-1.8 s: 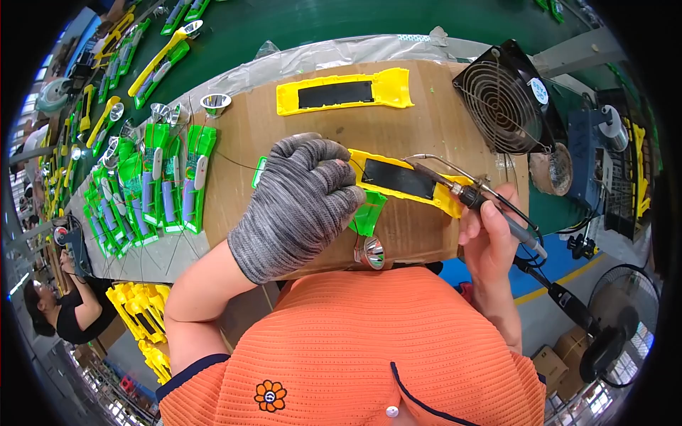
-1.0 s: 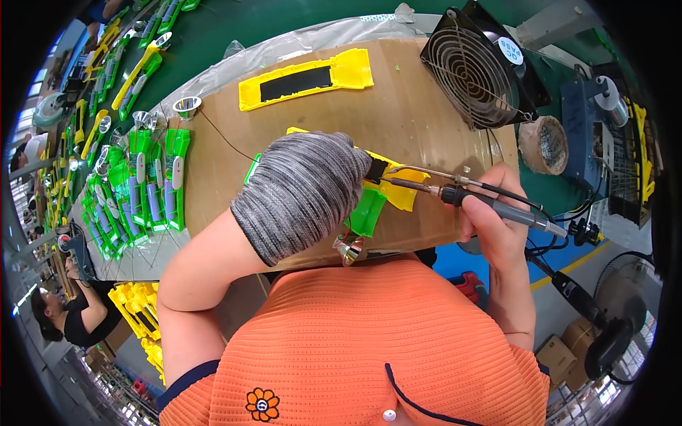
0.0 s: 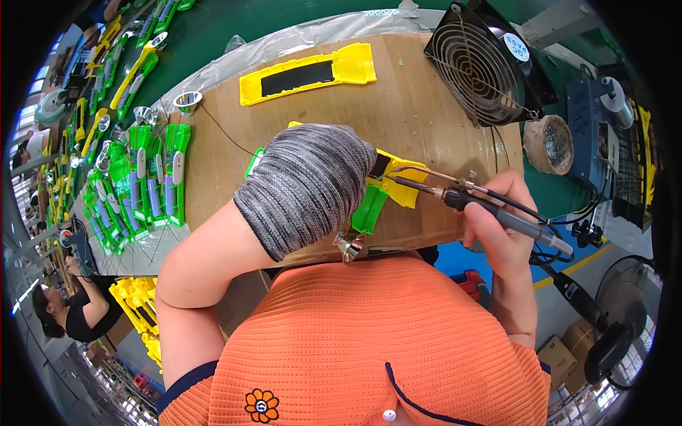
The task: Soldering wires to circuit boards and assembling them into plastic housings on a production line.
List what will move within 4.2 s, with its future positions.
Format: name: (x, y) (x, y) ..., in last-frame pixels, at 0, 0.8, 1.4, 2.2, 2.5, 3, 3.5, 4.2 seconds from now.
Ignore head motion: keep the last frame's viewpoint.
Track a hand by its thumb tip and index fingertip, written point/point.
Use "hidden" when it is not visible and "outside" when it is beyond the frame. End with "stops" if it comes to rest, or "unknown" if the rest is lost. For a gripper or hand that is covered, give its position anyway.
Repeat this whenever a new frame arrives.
soldering iron: (461, 200) (433, 143) (451, 155) (440, 209) (411, 212) (395, 212) (392, 215) (467, 174)
yellow housing with black panel: (367, 163) (328, 141) (310, 140) (310, 140) (310, 140) (310, 140) (310, 140) (319, 147)
green housing with battery and circuit board: (365, 208) (365, 208) (365, 208) (293, 184) (314, 180) (318, 180) (322, 178) (162, 63)
left hand: (354, 175)/(353, 168) (324, 152)/(321, 144) (332, 261)/(365, 244) (261, 200)/(267, 183) (289, 197)/(295, 191) (293, 201)/(295, 192) (292, 201)/(295, 190) (272, 149)/(285, 125)
right hand: (466, 207)/(483, 198) (453, 144)/(451, 149) (473, 159)/(470, 164) (454, 208)/(458, 207) (421, 216)/(436, 204) (402, 215)/(422, 206) (399, 219)/(416, 212) (480, 183)/(481, 185)

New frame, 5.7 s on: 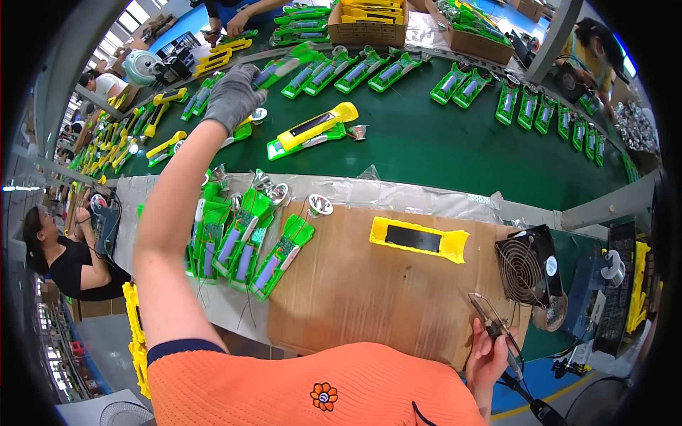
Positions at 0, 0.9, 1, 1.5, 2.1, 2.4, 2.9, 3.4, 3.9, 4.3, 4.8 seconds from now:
soldering iron: (494, 330) (467, 354) (461, 348) (448, 337) (449, 335) (495, 326) (503, 322) (507, 314) (482, 318) (475, 321) (471, 320)
yellow housing with black panel: (419, 240) (419, 240) (419, 240) (419, 240) (419, 240) (419, 240) (428, 237) (432, 270) (442, 302) stops
green housing with battery and circuit board: (281, 66) (402, 313) (402, 311) (403, 311) (404, 313) (403, 312) (400, 318) stops
left hand: (262, 91)/(255, 75) (395, 316)/(402, 309) (390, 317)/(396, 311) (388, 313)/(391, 307) (386, 316)/(390, 307) (388, 315)/(389, 307) (389, 247)/(407, 237) (427, 330)/(446, 326) (403, 293)/(405, 287) (415, 289)/(420, 286) (417, 288)/(419, 284)
right hand: (504, 335)/(499, 337) (472, 358)/(482, 351) (467, 350)/(478, 347) (455, 339)/(464, 336) (455, 339)/(463, 334) (505, 329)/(503, 330) (513, 323)/(508, 332) (518, 317)/(514, 325) (489, 319)/(493, 315) (482, 324)/(487, 320) (477, 322)/(483, 319)

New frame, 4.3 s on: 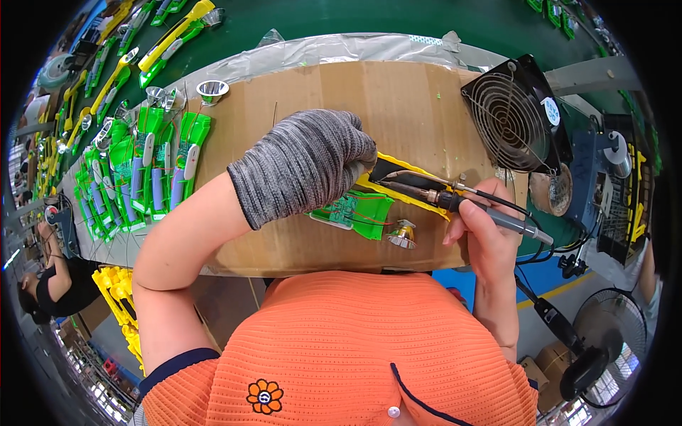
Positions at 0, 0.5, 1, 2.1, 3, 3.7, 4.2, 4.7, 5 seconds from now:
soldering iron: (453, 202) (447, 200) (449, 200) (482, 216) (489, 222) (471, 221) (492, 223) (484, 200) (471, 181)
yellow housing with black panel: (405, 183) (402, 181) (403, 181) (408, 183) (399, 179) (397, 180) (395, 178) (393, 175) (373, 159)
left hand: (355, 165)/(362, 161) (358, 164)/(361, 159) (352, 165)/(358, 158) (352, 195)/(358, 180) (393, 193)/(388, 185) (392, 191)/(385, 185) unknown
right hand: (464, 205)/(470, 199) (456, 203)/(465, 198) (459, 202)/(467, 197) (495, 220)/(497, 213) (497, 226)/(505, 223) (475, 228)/(487, 219) (497, 232)/(505, 224) (498, 206)/(495, 206) (487, 188)/(484, 190)

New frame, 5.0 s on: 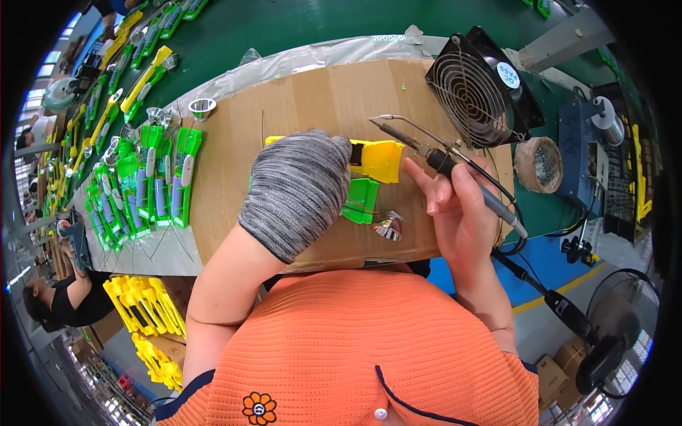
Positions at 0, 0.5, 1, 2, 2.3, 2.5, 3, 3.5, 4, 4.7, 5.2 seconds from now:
soldering iron: (443, 163) (461, 211) (452, 217) (419, 233) (416, 234) (414, 235) (401, 234) (400, 231) (451, 214) (472, 192) (452, 178)
yellow housing with black panel: (350, 154) (338, 148) (338, 148) (338, 148) (338, 148) (338, 148) (338, 148) (338, 148) (338, 148) (333, 186) (186, 48)
green housing with battery and circuit board: (353, 198) (320, 192) (320, 192) (340, 196) (340, 197) (340, 196) (340, 196) (340, 196) (338, 196) (336, 210) (194, 55)
left hand: (341, 165)/(333, 159) (264, 164)/(264, 159) (271, 149)/(264, 126) (318, 209)/(323, 201) (317, 207)/(323, 197) (318, 207)/(321, 197) (318, 211)/(319, 200) (316, 213)/(317, 199) (313, 212)/(318, 197) (294, 208)/(322, 165) (181, 75)/(183, 39)
right hand: (460, 167)/(459, 171) (476, 218)/(475, 219) (467, 220)/(468, 221) (427, 237)/(441, 229) (425, 236)/(439, 231) (422, 238)/(438, 231) (407, 241)/(425, 235) (407, 238)/(424, 229) (462, 218)/(470, 214) (484, 197)/(486, 203) (459, 181)/(466, 185)

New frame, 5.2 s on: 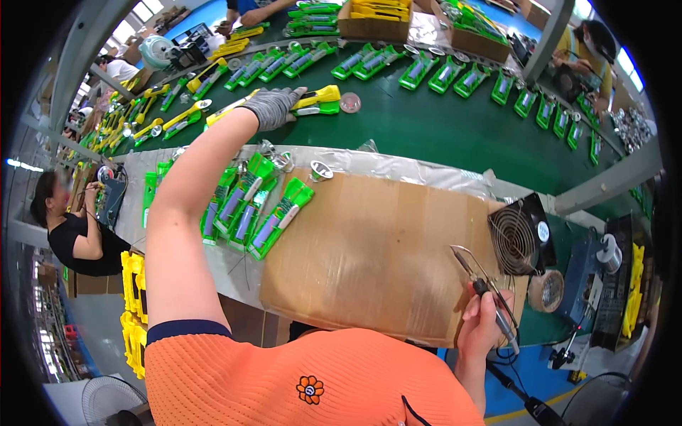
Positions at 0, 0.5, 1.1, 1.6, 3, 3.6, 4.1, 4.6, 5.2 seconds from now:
soldering iron: (483, 290) (496, 277) (492, 277) (492, 273) (494, 287) (501, 302) stops
yellow housing with black panel: (307, 98) (269, 105) stops
green housing with battery and circuit board: (311, 109) (271, 116) stops
bunch of yellow housings: hidden (147, 291) (160, 290) (148, 284) (269, 97) (379, 195) stops
yellow housing with black panel: hidden hidden hidden hidden hidden hidden (355, 230) (362, 241) (375, 279)
yellow housing with black panel: hidden hidden hidden hidden hidden (383, 263) (383, 263) (383, 263) (388, 237)
left hand: (293, 120)/(306, 88) (132, 261)/(120, 242) (177, 310)/(148, 281) (157, 304)/(146, 285) (253, 155)/(246, 95) (375, 154)/(369, 142) (422, 159)/(427, 140) (347, 241)/(359, 229) (374, 257)/(379, 246)
right hand: (488, 293)/(491, 297) (505, 281)/(496, 300) (505, 280)/(489, 297) (503, 277)/(492, 296) (501, 290)/(498, 301) (506, 309)/(506, 313) stops

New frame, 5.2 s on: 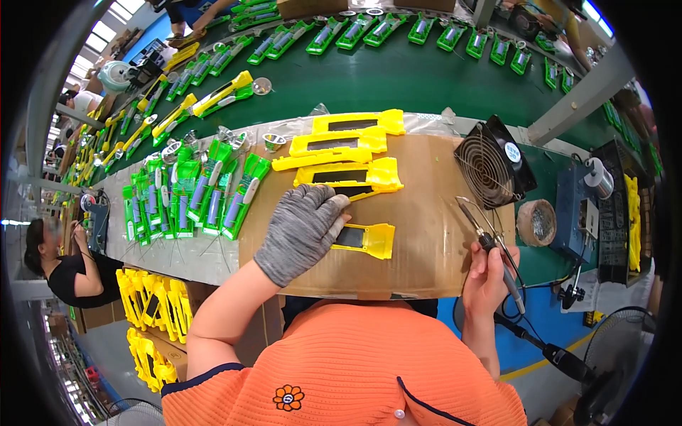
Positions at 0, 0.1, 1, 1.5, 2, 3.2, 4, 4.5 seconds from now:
soldering iron: (488, 243) (489, 244) (495, 254) (494, 244) (491, 244) (495, 240) (410, 290) (396, 283)
yellow housing with black panel: (352, 192) (357, 189) (365, 206) stops
bunch of green housings with batteries: hidden hidden (290, 36) (268, 28) (221, 171) (224, 180) stops
left hand: (342, 216)/(344, 203) (345, 216)/(349, 207) (300, 45)/(283, 30) (266, 51)/(262, 32) (235, 196)/(213, 161) (282, 259)/(306, 230) (325, 270)/(326, 263) (324, 271)/(326, 261)
right hand: (495, 249)/(496, 254) (497, 251)/(500, 251) (502, 258)/(501, 266) (502, 252)/(501, 259) (498, 252)/(498, 255) (506, 247)/(504, 250) (418, 291)/(430, 282) (404, 284)/(415, 278)

